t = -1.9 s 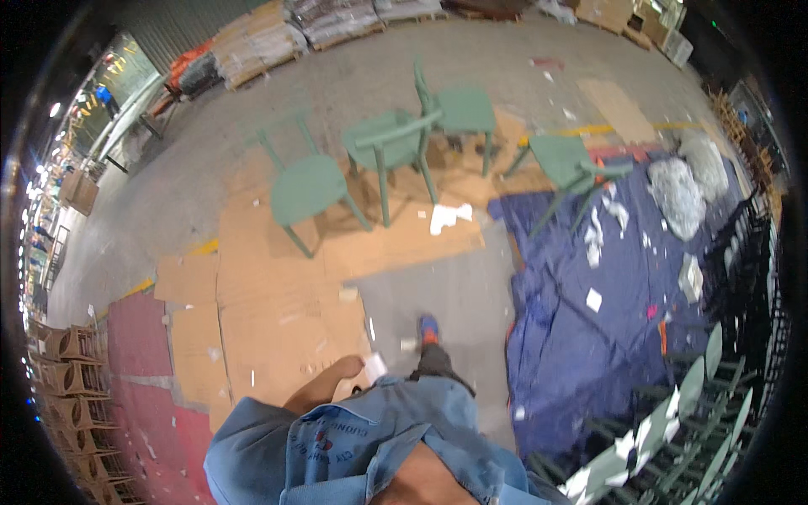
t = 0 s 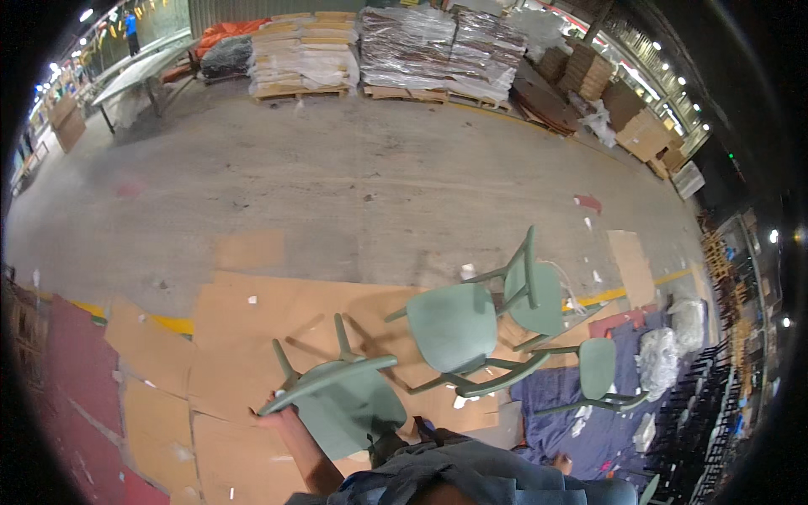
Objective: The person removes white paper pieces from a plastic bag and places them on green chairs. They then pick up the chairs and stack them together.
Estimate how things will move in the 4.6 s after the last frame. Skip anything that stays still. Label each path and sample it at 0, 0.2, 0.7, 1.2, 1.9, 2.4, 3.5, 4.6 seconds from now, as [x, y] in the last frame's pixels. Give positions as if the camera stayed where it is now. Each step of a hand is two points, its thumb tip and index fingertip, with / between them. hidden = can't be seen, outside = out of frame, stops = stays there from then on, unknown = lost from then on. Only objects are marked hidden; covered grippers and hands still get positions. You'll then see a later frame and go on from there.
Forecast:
green wooden chair: [347, 407] [333, 431] [339, 494] [385, 493] outside outside outside outside
left hand: [244, 404]/[261, 393] [243, 453]/[259, 441] outside outside outside [413, 478]/[391, 477] outside outside
right hand: [552, 444]/[551, 449] [573, 359]/[571, 356] [312, 433]/[317, 437] [382, 436]/[382, 451] [365, 481]/[376, 483] outside/[423, 504] [410, 487]/[407, 481] outside

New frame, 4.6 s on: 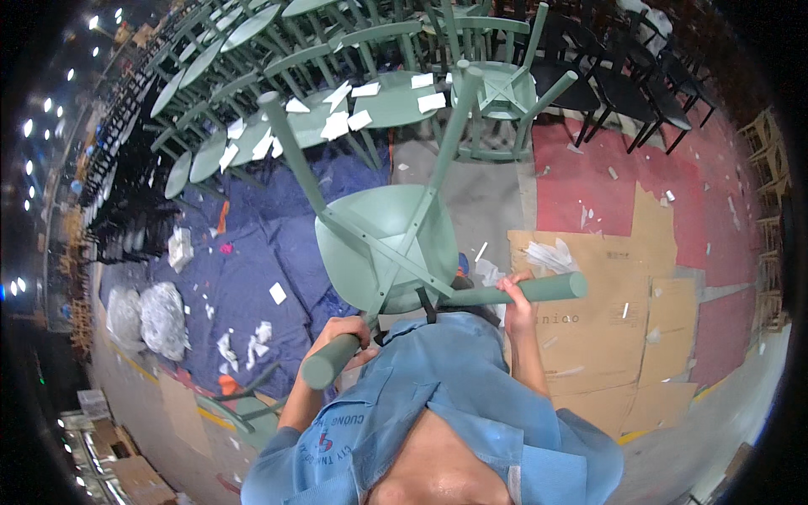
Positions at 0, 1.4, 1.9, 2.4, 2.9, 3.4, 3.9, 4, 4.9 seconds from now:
green wooden chair: [385, 249] [387, 85] [387, 88] [394, 95] stops
left hand: [374, 352]/[363, 345] [327, 83]/[319, 85] [334, 87]/[327, 88] [342, 120]/[337, 115] [333, 133]/[326, 123] [304, 22]/[263, 15] [316, 26]/[279, 10] [322, 26]/[285, 8] [423, 84]/[391, 86]
right hand: [505, 283]/[512, 286] [414, 71]/[420, 73] [415, 70]/[422, 75] [418, 102]/[428, 100] [420, 106]/[429, 104] [445, 126]/[460, 131] [444, 127]/[455, 134] [448, 125]/[457, 133] [407, 86]/[399, 79]

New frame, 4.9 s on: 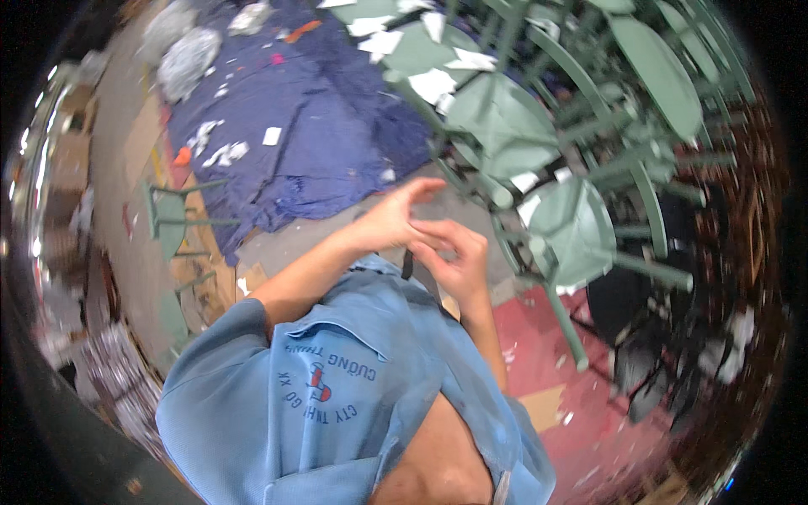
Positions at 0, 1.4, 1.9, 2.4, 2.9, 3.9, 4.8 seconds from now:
green wooden chair: [168, 221] [168, 221] [168, 221] [168, 221] [168, 221] [133, 184] [190, 143]
left hand: [442, 248]/[442, 184] [205, 360]/[206, 352] [260, 375]/[265, 381] [237, 326]/[242, 325] [194, 293]/[201, 296] [179, 226]/[192, 217] [160, 124]/[161, 130]
right hand: [410, 246]/[418, 226] [355, 265]/[367, 264] [193, 295]/[197, 290] [197, 251]/[204, 242] [185, 222]/[179, 217] [117, 183]/[125, 179] [136, 191]/[144, 185]

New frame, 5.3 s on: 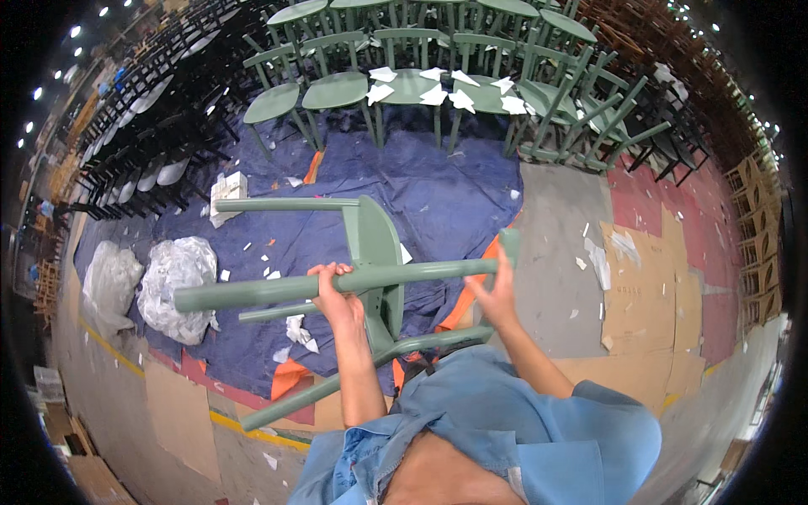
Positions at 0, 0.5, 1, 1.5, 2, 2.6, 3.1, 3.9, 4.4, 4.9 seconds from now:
green wooden chair: [379, 271] [366, 289] [406, 259] [488, 183] [506, 125] [498, 63] [498, 42] [502, 60] [500, 68] [498, 76]
left hand: [332, 265]/[324, 269] [342, 347]/[347, 332] [355, 278]/[369, 274] [332, 270]/[349, 263] [419, 129]/[452, 163] [431, 73]/[456, 93] [426, 23]/[453, 39] [461, 40]/[483, 58] [463, 53]/[484, 70] [450, 73]/[473, 83]
right hand: [469, 279]/[499, 247] [279, 423]/[276, 405] [335, 365]/[341, 349] [500, 240]/[513, 231] [589, 156]/[594, 161] [546, 57]/[556, 62] [534, 47]/[540, 48] [542, 77]/[545, 78] [541, 88]/[545, 90] [538, 102]/[541, 102]

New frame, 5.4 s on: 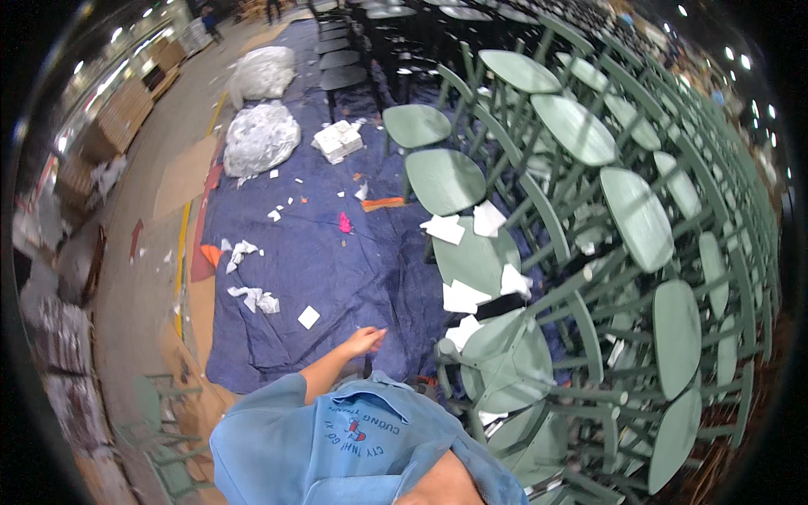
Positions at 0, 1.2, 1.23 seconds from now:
left hand: [383, 330]/[382, 339] [272, 435]/[285, 439] [267, 440]/[279, 443]
right hand: [466, 399]/[478, 396] [258, 322]/[265, 322] [253, 328]/[260, 328]

